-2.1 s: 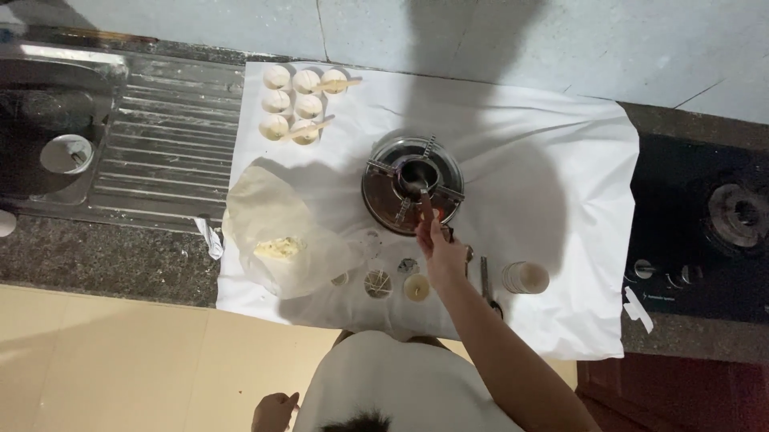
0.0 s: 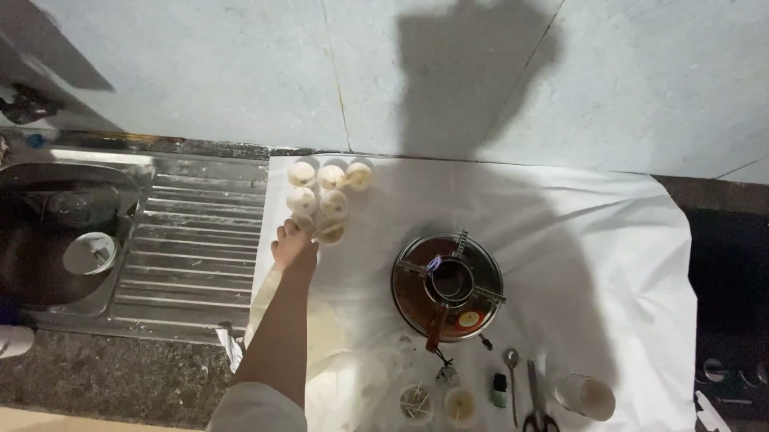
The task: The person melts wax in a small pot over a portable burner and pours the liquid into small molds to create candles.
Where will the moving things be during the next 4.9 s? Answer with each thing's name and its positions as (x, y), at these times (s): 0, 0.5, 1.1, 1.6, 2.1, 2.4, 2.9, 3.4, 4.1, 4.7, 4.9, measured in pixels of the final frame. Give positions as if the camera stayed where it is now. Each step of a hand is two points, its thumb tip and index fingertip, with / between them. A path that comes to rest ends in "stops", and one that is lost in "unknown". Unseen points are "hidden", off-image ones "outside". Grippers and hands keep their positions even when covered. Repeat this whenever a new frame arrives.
flat wooden stick: (329, 229) (328, 229) (384, 292) outside (466, 428) (462, 422) (460, 422) (459, 422) (458, 415) (466, 407) (465, 406)
left hand: (316, 243)/(307, 237) (311, 236)/(305, 240) (344, 305)/(351, 297) outside outside/(440, 431) outside/(435, 428) outside/(437, 428) outside/(438, 430) outside outside outside

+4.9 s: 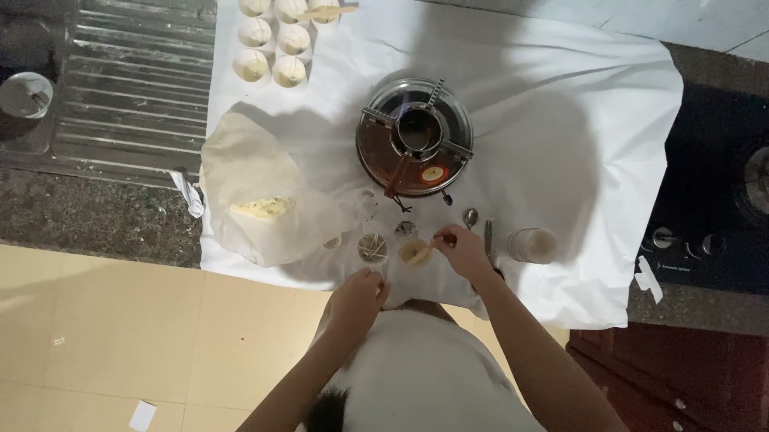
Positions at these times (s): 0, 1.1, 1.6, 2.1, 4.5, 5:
flat wooden stick: (419, 254) (417, 255) (417, 255) (409, 269) (244, 92) (250, 94)
paper cup filled with wax and a wick: (415, 253) (415, 253) (415, 253) (409, 269) (245, 93) (252, 96)
left hand: (387, 287)/(378, 289) (375, 285)/(368, 294) (372, 277)/(366, 287) (392, 262)/(393, 255) (229, 103)/(228, 108) (232, 106)/(233, 113)
right hand: (434, 237)/(436, 237) (431, 260)/(432, 274) (432, 263)/(436, 279) (424, 274)/(448, 286) unknown

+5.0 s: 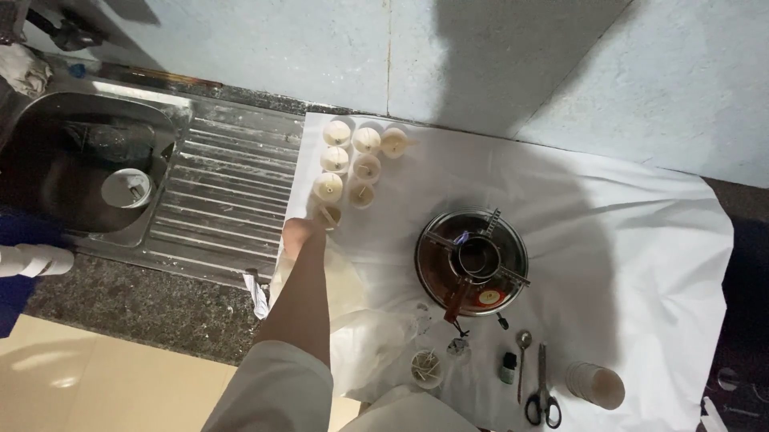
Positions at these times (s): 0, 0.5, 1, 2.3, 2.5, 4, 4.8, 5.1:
empty white paper cup: (604, 388) (604, 388) (604, 388) (603, 390) (598, 384) (467, 383) stops
black-handled scissors: (542, 391) (542, 391) (542, 391) (542, 391) (542, 391) (542, 383) (538, 410) (512, 421)
left hand: (308, 223)/(307, 228) (309, 221)/(311, 224) (274, 195)/(276, 198) outside outside outside outside (371, 423)/outside

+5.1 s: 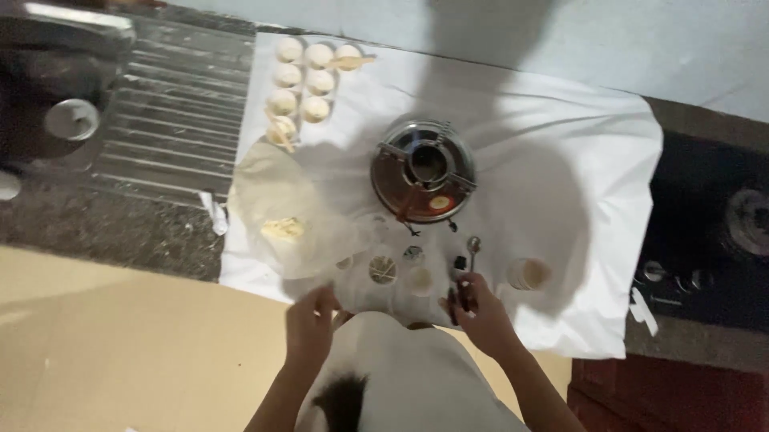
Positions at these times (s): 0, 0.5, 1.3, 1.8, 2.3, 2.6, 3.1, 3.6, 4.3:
black-handled scissors: (455, 295) (322, 247) (302, 229) (314, 242) (430, 229) (460, 184) (455, 176) (420, 232) (318, 236)
small chunk of pale wax: hidden hidden hidden hidden (395, 188) (439, 161) hidden hidden hidden
left hand: (325, 299)/(336, 309) (276, 262)/(248, 239) (275, 262)/(254, 237) (274, 258)/(252, 236) (279, 257)/(253, 234) (279, 257)/(253, 234) (279, 258)/(254, 236) (279, 258)/(252, 237) (282, 264)/(259, 240)
right hand: (444, 302)/(456, 282) (337, 265)/(339, 250) (315, 239)/(317, 242) (326, 258)/(329, 240) (435, 251)/(441, 227) (462, 210)/(479, 193) (457, 202)/(476, 181) (426, 246)/(431, 219) (331, 247)/(333, 248)

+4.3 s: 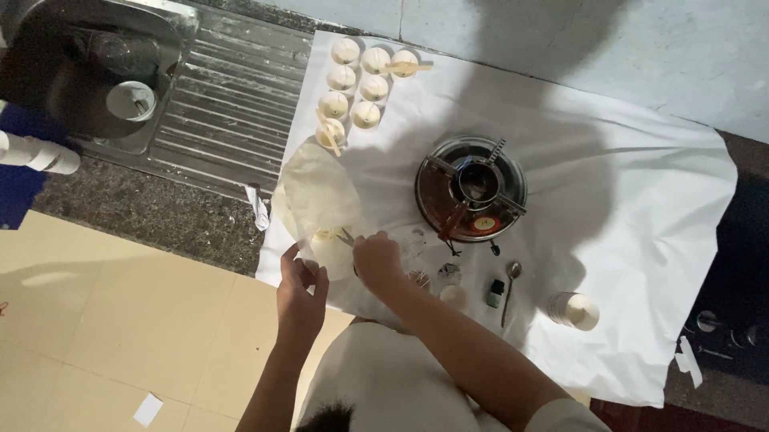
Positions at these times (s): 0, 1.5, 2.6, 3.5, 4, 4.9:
black-handled scissors: (352, 241) (458, 258) (502, 211) (505, 204) (500, 214) (518, 309)
small chunk of pale wax: hidden (434, 219) (486, 186) (487, 179) hidden hidden
left hand: (320, 272)/(300, 245) (321, 265)/(298, 240) (324, 267)/(303, 244) (346, 250)/(317, 215) (341, 270)/(322, 236) (349, 279)/(335, 245)
right hand: (365, 255)/(367, 256) (463, 292)/(472, 269) (506, 236)/(514, 216) (499, 231)/(522, 213) (496, 242)/(514, 222) (507, 325)/(521, 327)

